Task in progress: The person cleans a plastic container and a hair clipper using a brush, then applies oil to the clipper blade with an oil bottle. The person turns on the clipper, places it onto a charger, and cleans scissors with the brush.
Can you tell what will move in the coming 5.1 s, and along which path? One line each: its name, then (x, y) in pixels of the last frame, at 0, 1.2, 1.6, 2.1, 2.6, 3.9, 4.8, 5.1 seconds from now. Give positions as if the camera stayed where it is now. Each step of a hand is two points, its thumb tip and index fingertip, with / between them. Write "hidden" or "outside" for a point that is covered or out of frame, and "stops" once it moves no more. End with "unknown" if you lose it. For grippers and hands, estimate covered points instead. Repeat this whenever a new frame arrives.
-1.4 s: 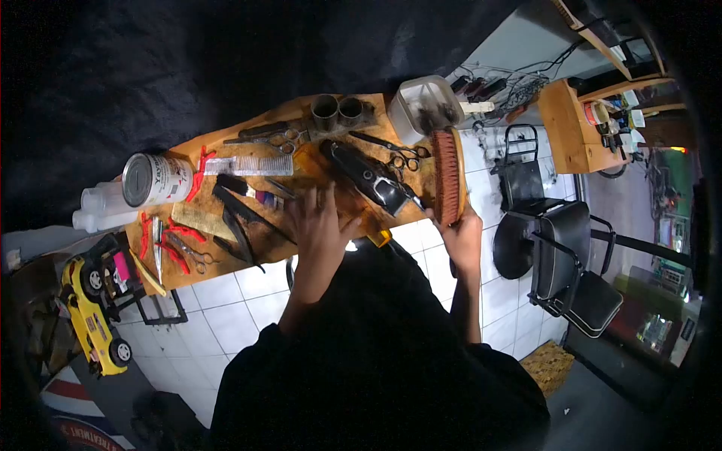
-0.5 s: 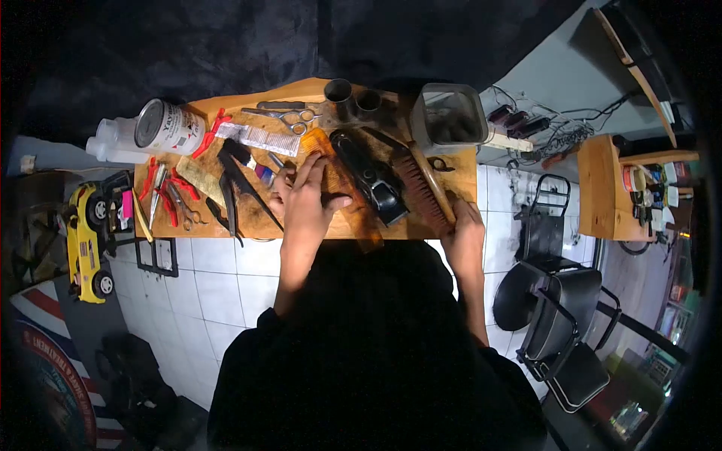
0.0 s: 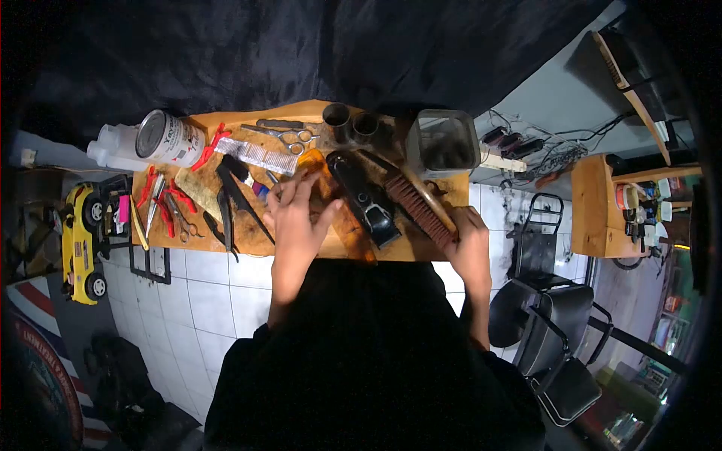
wooden bristle brush: (423, 207) (467, 126) (478, 131) (428, 168) (464, 268) (496, 162) (431, 144) (462, 139)
white square plastic container: (442, 142) (442, 142) (442, 142) (441, 131) (429, 156) (419, 192) (356, 154) (354, 148)
left hand: (332, 203)/(315, 178) (417, 196)/(395, 130) (417, 172)/(412, 127) (408, 172)/(413, 143) (434, 209)/(401, 114) (427, 229)/(386, 162) (385, 179)/(304, 156) (382, 171)/(299, 160)
right hand: (444, 230)/(450, 212) (434, 166)/(476, 151) (434, 163)/(471, 148) (452, 190)/(456, 171) (449, 218)/(460, 203) (426, 218)/(455, 180) (426, 178)/(451, 168) (453, 173)/(476, 166)

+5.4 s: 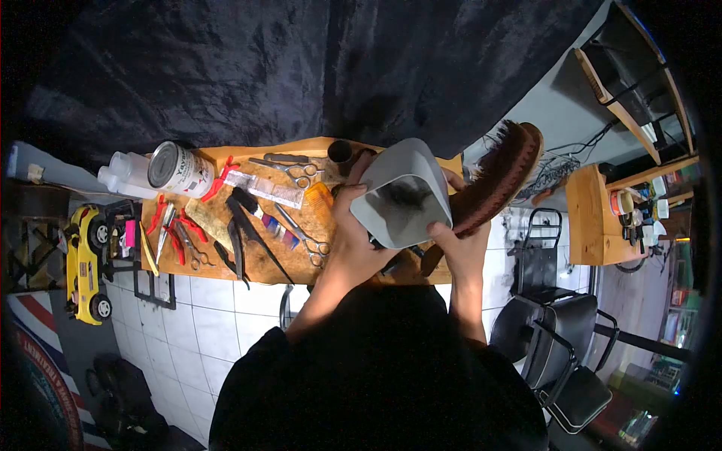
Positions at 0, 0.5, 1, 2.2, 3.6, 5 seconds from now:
wooden bristle brush: (496, 177) (480, 175) (412, 212) (366, 231) (378, 209) (392, 220)
white square plastic container: (403, 194) (380, 204) (332, 169) (337, 165) (298, 159) (359, 168)
left hand: (404, 232)/(360, 181) (332, 190)/(375, 185) (343, 195)/(286, 145) (331, 179)/(297, 143) (278, 166)/(266, 145) (363, 180)/(315, 147)
right hand: (432, 223)/(447, 174) (405, 233)/(430, 170) (422, 233)/(435, 205) (367, 245)/(360, 204) (413, 242)/(390, 210) (378, 225)/(371, 196)

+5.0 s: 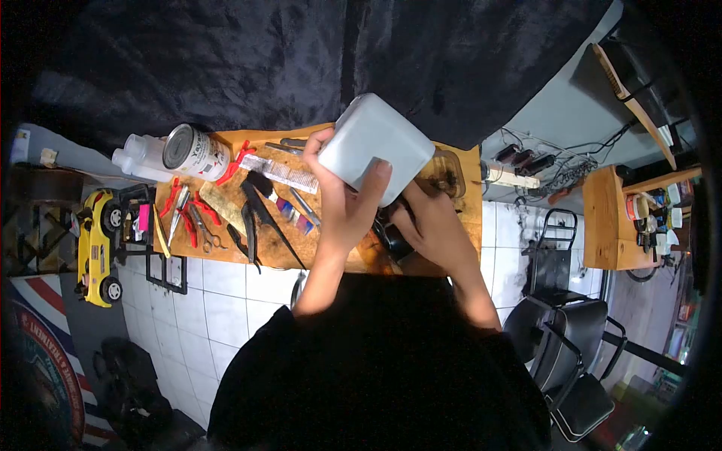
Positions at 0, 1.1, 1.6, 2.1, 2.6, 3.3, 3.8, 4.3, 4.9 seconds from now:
wooden bristle brush: (408, 206) (430, 221) (428, 231) (424, 232) (419, 230) (414, 230) (431, 231) stops
white square plastic container: (376, 150) (414, 157) (405, 164) (400, 167) (409, 160) (408, 155) (389, 167) (396, 161) (416, 152)
left hand: (380, 163)/(332, 129) (421, 196)/(373, 129) (399, 195)/(368, 127) (405, 190)/(356, 135) (394, 196)/(368, 129) (381, 183)/(356, 121) (399, 206)/(349, 128) (398, 202)/(360, 130) (388, 194)/(367, 127)
right hand: (393, 211)/(388, 181) (407, 231)/(411, 189) (448, 190)/(413, 200) (394, 234)/(401, 191) (414, 199)/(405, 184) (411, 205)/(400, 190) (438, 210)/(412, 192) (395, 212)/(398, 184) (398, 209)/(405, 183)

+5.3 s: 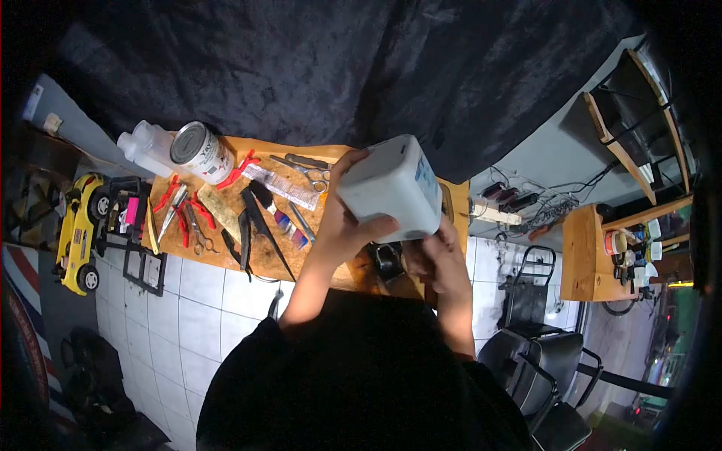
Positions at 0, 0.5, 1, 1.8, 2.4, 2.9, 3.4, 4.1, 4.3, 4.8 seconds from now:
wooden bristle brush: (421, 250) (413, 244) (423, 249) (417, 245) (424, 239) (416, 239) (421, 255) (426, 254) (424, 247) (418, 228)
white square plastic container: (391, 188) (404, 186) (398, 188) (399, 180) (391, 184) (404, 183) (383, 194) (390, 192) (412, 181) (368, 179)
left hand: (401, 227)/(361, 151) (396, 222)/(363, 151) (392, 219)/(360, 152) (390, 211)/(356, 149) (401, 224)/(356, 151) (392, 214)/(362, 149) (384, 218)/(348, 148) (398, 222)/(360, 150) (390, 208)/(361, 149) (358, 184)/(339, 146)
right hand: (420, 246)/(407, 211) (386, 242)/(392, 216) (431, 224)/(407, 213) (412, 236)/(401, 212) (401, 243)/(403, 201) (388, 239)/(393, 216) (429, 225)/(397, 223) (431, 227)/(403, 219) (404, 228)/(397, 218) (406, 255)/(400, 217)

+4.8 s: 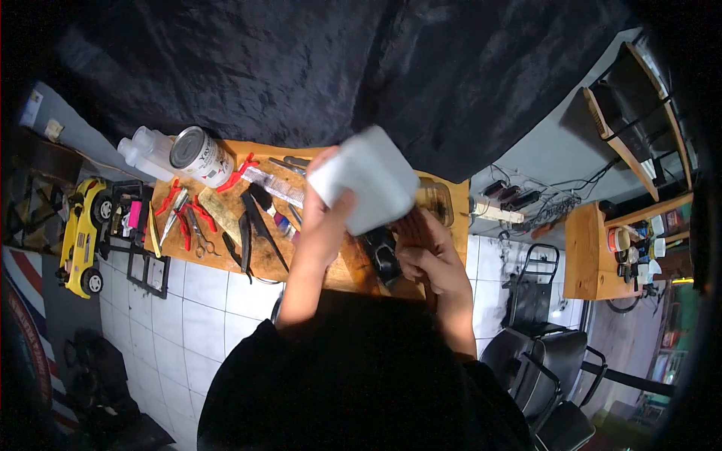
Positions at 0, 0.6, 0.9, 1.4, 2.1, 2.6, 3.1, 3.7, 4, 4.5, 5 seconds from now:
wooden bristle brush: (415, 229) (413, 207) (395, 209) (442, 203) (430, 201) (483, 221) (498, 247) (465, 239) (401, 212) (297, 201) (249, 208)
white square plastic container: (364, 180) (322, 164) (346, 174) (332, 171) (381, 203) (420, 210) (440, 194) stops
translucent brown container lid: (434, 201) (434, 201) (434, 201) (434, 201) (434, 201) (521, 209) (548, 225) (492, 213) (343, 195) (185, 186) (155, 193)
left hand: (354, 186)/(334, 148) (270, 169)/(318, 146) (326, 176)/(331, 156) (294, 171)/(312, 152) (370, 224)/(353, 163) (405, 214)/(412, 191) (435, 199)/(423, 169) (427, 269)/(420, 181) (343, 267)/(319, 179) (245, 235)/(208, 171) (241, 244)/(225, 174)
right hand: (403, 256)/(396, 218) (434, 219)/(421, 199) (410, 225)/(411, 202) (446, 224)/(452, 220) (418, 230)/(453, 218) (465, 239)/(487, 236) (480, 264)/(500, 259) (443, 276)/(461, 238) (379, 245)/(401, 216) (298, 224)/(314, 214) (257, 233)/(271, 207)

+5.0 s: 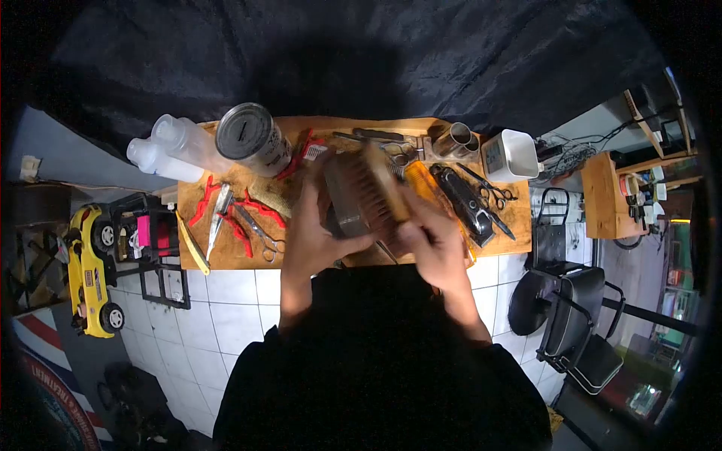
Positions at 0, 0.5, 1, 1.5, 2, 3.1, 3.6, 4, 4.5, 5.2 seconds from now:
wooden bristle brush: (377, 194) (397, 172) (431, 166) (422, 168) (397, 167) (392, 178) (412, 170) (397, 185) (401, 192) (431, 170)
translucent brown container lid: (344, 198) (366, 189) (329, 166) (341, 167) (367, 175) (372, 197) (373, 180) (363, 172) (363, 178) (385, 201)
left hand: (380, 238)/(330, 157) (379, 240)/(350, 137) (343, 172)/(311, 124) (363, 204)/(320, 117) (346, 169)/(360, 138) (349, 159)/(385, 153) (351, 168)/(364, 139) (369, 178)/(359, 138) (365, 175)/(358, 141) (393, 248)/(393, 176)
right hand: (400, 221)/(403, 190) (406, 211)/(423, 178) (428, 200)/(448, 166) (421, 205)/(435, 174) (404, 205)/(420, 165) (406, 220)/(420, 184) (417, 203)/(435, 173) (411, 229)/(416, 194) (417, 227)/(425, 195) (437, 202)/(448, 168)

